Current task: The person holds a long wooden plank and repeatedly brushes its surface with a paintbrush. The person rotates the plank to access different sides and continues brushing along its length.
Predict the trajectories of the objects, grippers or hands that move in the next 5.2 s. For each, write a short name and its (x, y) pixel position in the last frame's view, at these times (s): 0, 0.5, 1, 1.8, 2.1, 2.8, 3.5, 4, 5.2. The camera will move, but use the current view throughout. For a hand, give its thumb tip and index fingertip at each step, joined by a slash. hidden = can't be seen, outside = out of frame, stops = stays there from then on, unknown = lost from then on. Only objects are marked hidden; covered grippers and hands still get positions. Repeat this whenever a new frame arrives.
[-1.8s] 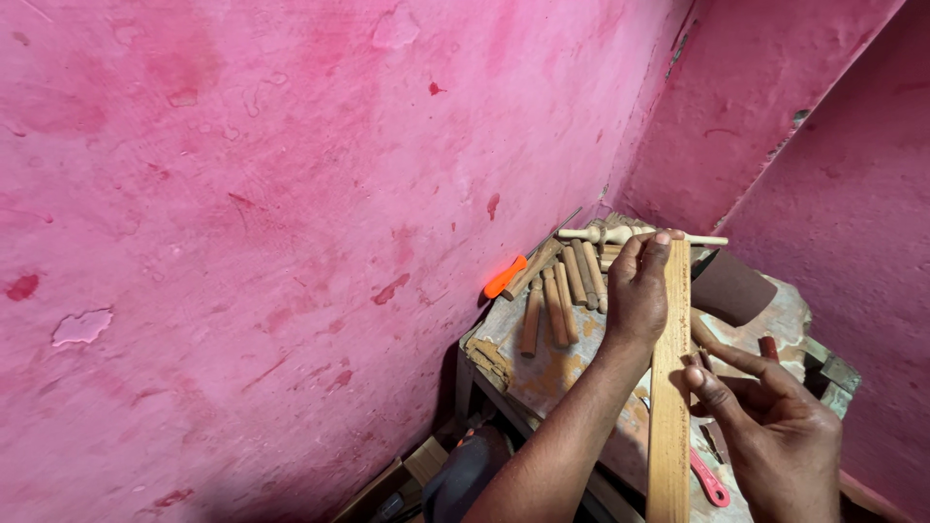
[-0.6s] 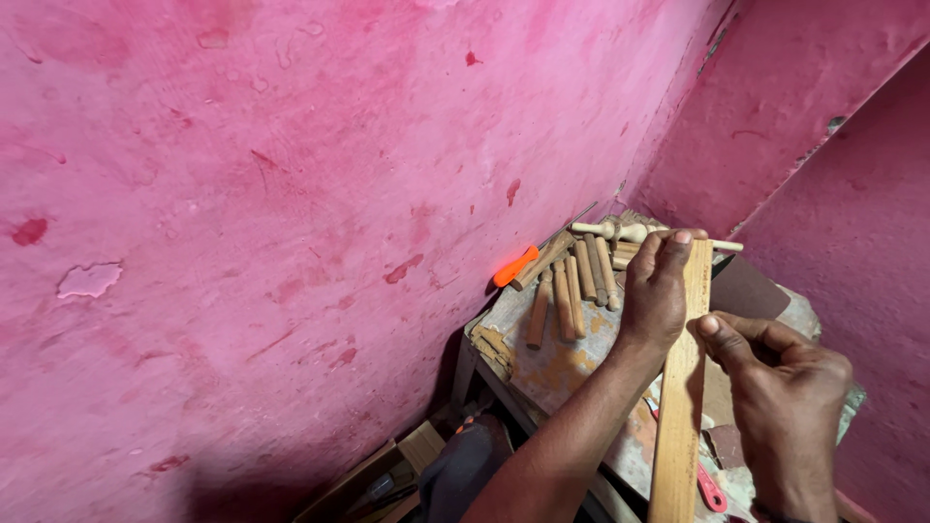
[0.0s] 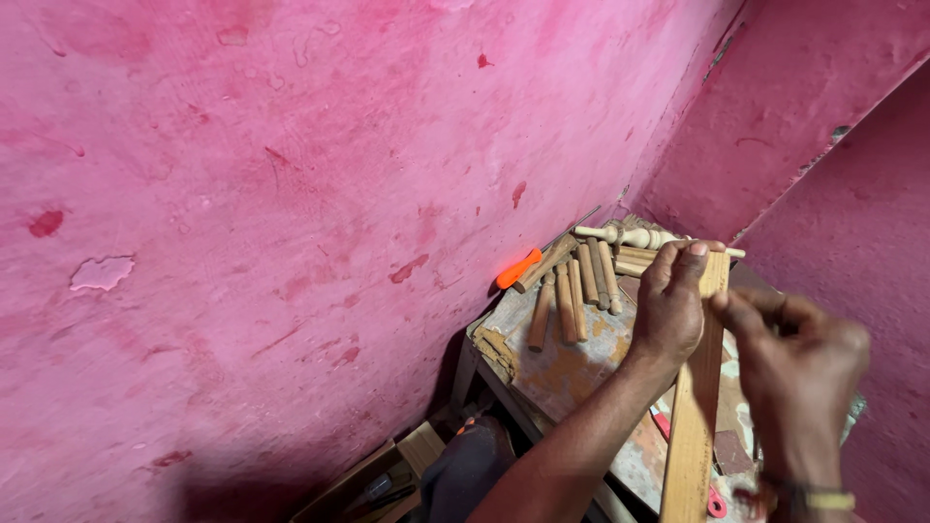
long wooden plank: (695, 411) (694, 409) (697, 409) (692, 414) (692, 412) (707, 427) (700, 412) (692, 413) (686, 411)
small folded sandpaper piece: (712, 301) (713, 338) (717, 334) (717, 269) (709, 347) (732, 287) (723, 262) (717, 261) (706, 313)
left hand: (694, 243)/(717, 254) (692, 243)/(716, 257) (692, 246)/(716, 256) (697, 252)/(718, 260) (695, 253)/(717, 259) (707, 260)/(730, 266) (699, 248)/(721, 255) (699, 253)/(718, 257) (687, 251)/(705, 257)
right hand: (733, 301)/(744, 299) (726, 343)/(733, 335) (730, 337)/(736, 330) (733, 266)/(737, 267) (719, 346)/(724, 340) (748, 287)/(752, 283) (740, 261)/(746, 256) (732, 261)/(735, 255) (723, 321)/(728, 327)

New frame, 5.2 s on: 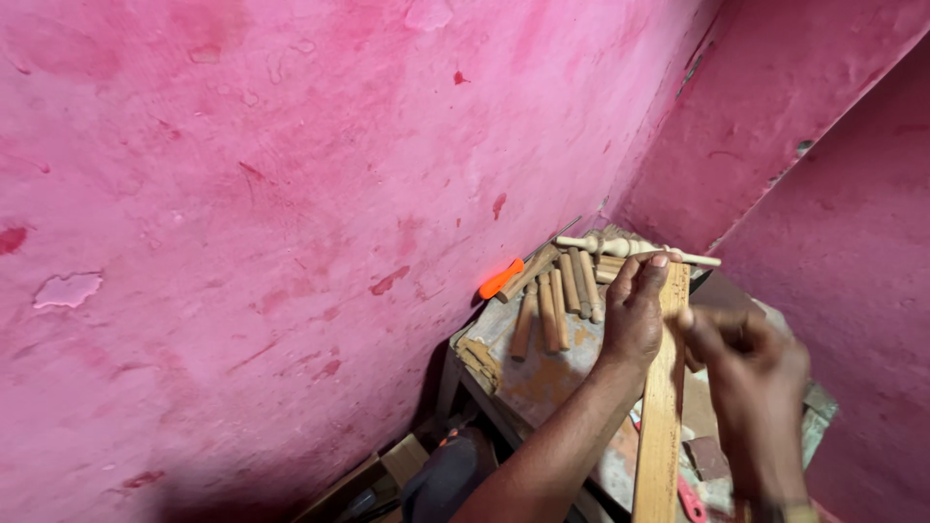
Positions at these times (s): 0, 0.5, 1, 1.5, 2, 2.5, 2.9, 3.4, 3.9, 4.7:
long wooden plank: (661, 414) (665, 419) (663, 414) (655, 415) (664, 413) (656, 416) (664, 414) (659, 418) (668, 430) (659, 449)
small folded sandpaper piece: (677, 318) (684, 272) (675, 394) (670, 335) (680, 322) (672, 394) (683, 298) (669, 434) (689, 324) (675, 352)
left hand: (658, 257)/(676, 263) (663, 262)/(681, 262) (660, 258)/(678, 262) (652, 255)/(670, 261) (662, 253)/(679, 259) (663, 252)/(682, 260) (665, 254)/(685, 260) (662, 254)/(683, 257) (675, 264)/(691, 268) (677, 271)/(682, 273)
right hand: (693, 326)/(699, 331) (699, 268)/(704, 274) (687, 401)/(692, 400) (685, 340)/(692, 356) (699, 337)/(706, 339) (680, 394)/(685, 396) (702, 306)/(706, 309) (676, 429)/(683, 434) (707, 325)/(709, 323) (688, 350)/(694, 348)

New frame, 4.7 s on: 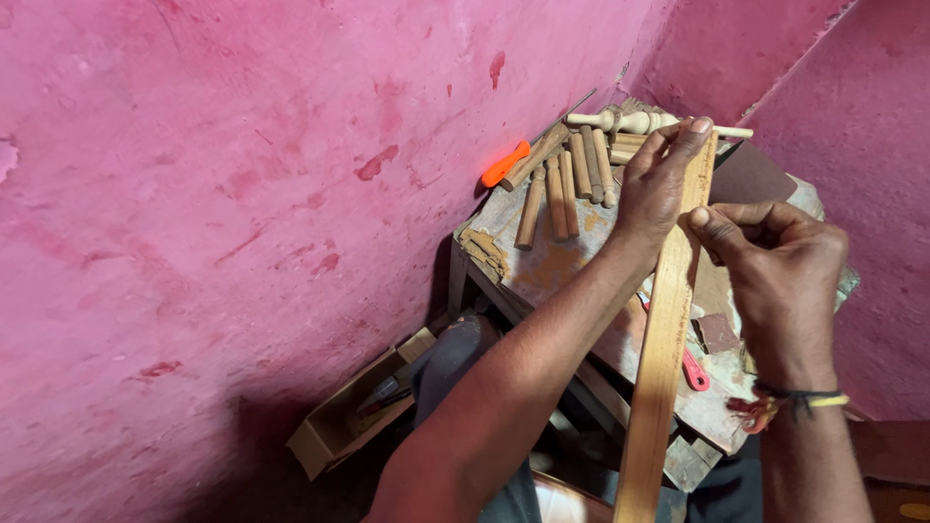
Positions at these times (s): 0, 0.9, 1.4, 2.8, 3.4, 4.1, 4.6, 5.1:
long wooden plank: (666, 327) (668, 336) (687, 338) (685, 326) (690, 316) (690, 309) (679, 311) (676, 309)
small folded sandpaper piece: (690, 219) (676, 259) (661, 450) (687, 239) (699, 246) (680, 341) (694, 174) (683, 280)
left hand: (700, 130)/(705, 135) (698, 138)/(705, 139) (714, 130)/(716, 134) (709, 127)/(734, 138) (709, 125)/(742, 138) (705, 126)/(735, 132) (686, 127)/(714, 132) (691, 126)/(723, 134)
right hand: (705, 214)/(713, 213) (689, 256)/(697, 256) (671, 442)/(678, 447) (694, 237)/(706, 242) (714, 254)/(716, 263) (684, 336)/(694, 342) (705, 167)/(712, 172) (695, 278)/(700, 286)

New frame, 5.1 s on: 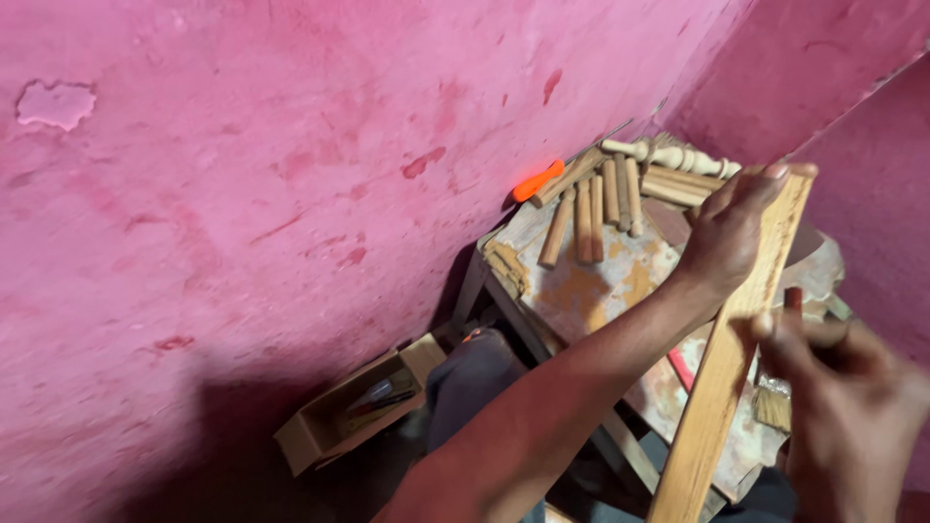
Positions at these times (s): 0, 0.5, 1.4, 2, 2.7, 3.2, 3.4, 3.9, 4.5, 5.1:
long wooden plank: (728, 353) (746, 342) (746, 328) (740, 334) (742, 346) (741, 349) (742, 353) stops
small folded sandpaper piece: (754, 325) hidden hidden hidden (755, 358) (743, 350) (786, 290) (798, 260) (804, 270) (800, 260)
left hand: (777, 170)/(808, 183) (803, 156)/(833, 167) (793, 146)/(831, 152) (791, 158)/(818, 165) (812, 163)/(813, 177) (798, 167)/(817, 180) (797, 171)/(818, 181) (796, 174)/(820, 181) (808, 176)/(833, 183) (812, 175)/(835, 189)
right hand: (769, 325)/(771, 335) outside/(918, 274) (757, 413)/(762, 359) (784, 312)/(794, 246) (774, 365)/(777, 370) (755, 352)/(766, 353) (792, 306)/(797, 301) (811, 273)/(818, 265) (812, 294)/(817, 285) (808, 279)/(813, 273)

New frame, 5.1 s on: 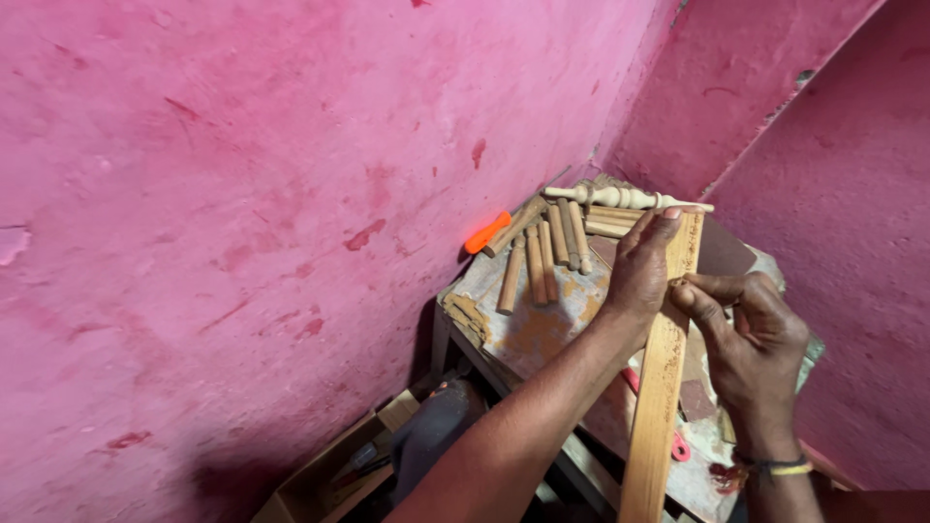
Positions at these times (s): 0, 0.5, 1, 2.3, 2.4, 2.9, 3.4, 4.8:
small folded sandpaper piece: (677, 283) (670, 345) (666, 388) (665, 404) (671, 337) (660, 419) (671, 329) (680, 235)
right hand: (687, 299)/(691, 293) (681, 352)/(687, 341) (675, 385)/(680, 378) (676, 417)/(681, 405) (684, 344)/(688, 336) (672, 421)/(675, 404) (688, 339)/(687, 341) (692, 239)/(692, 237)

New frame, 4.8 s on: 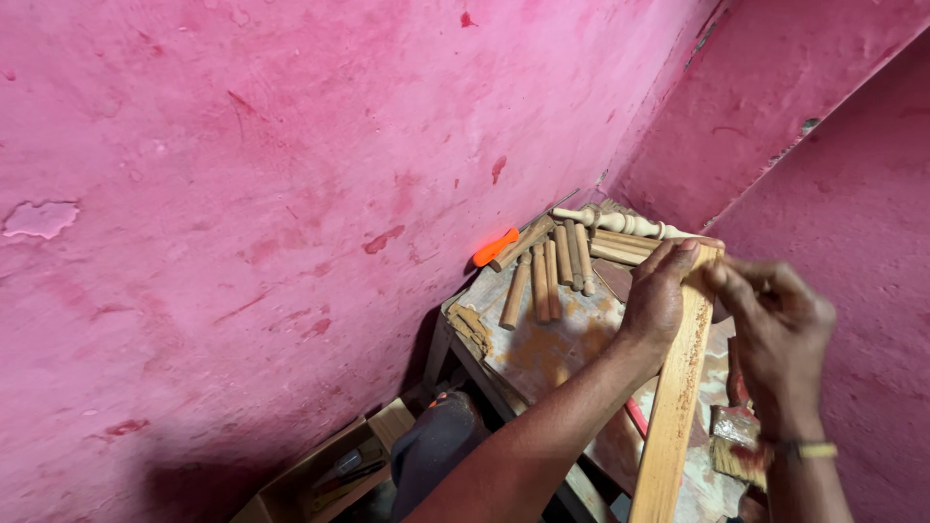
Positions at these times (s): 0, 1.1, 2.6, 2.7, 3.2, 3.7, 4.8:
small folded sandpaper piece: (709, 269) (696, 356) (707, 323) (709, 280) (703, 324) (716, 274) (701, 328)
right hand: (722, 274)/(721, 273) (710, 372)/(708, 370) (718, 335)/(722, 331) (729, 288)/(728, 280) (714, 335)/(716, 325) (729, 278)/(726, 279) (716, 340)/(714, 337)

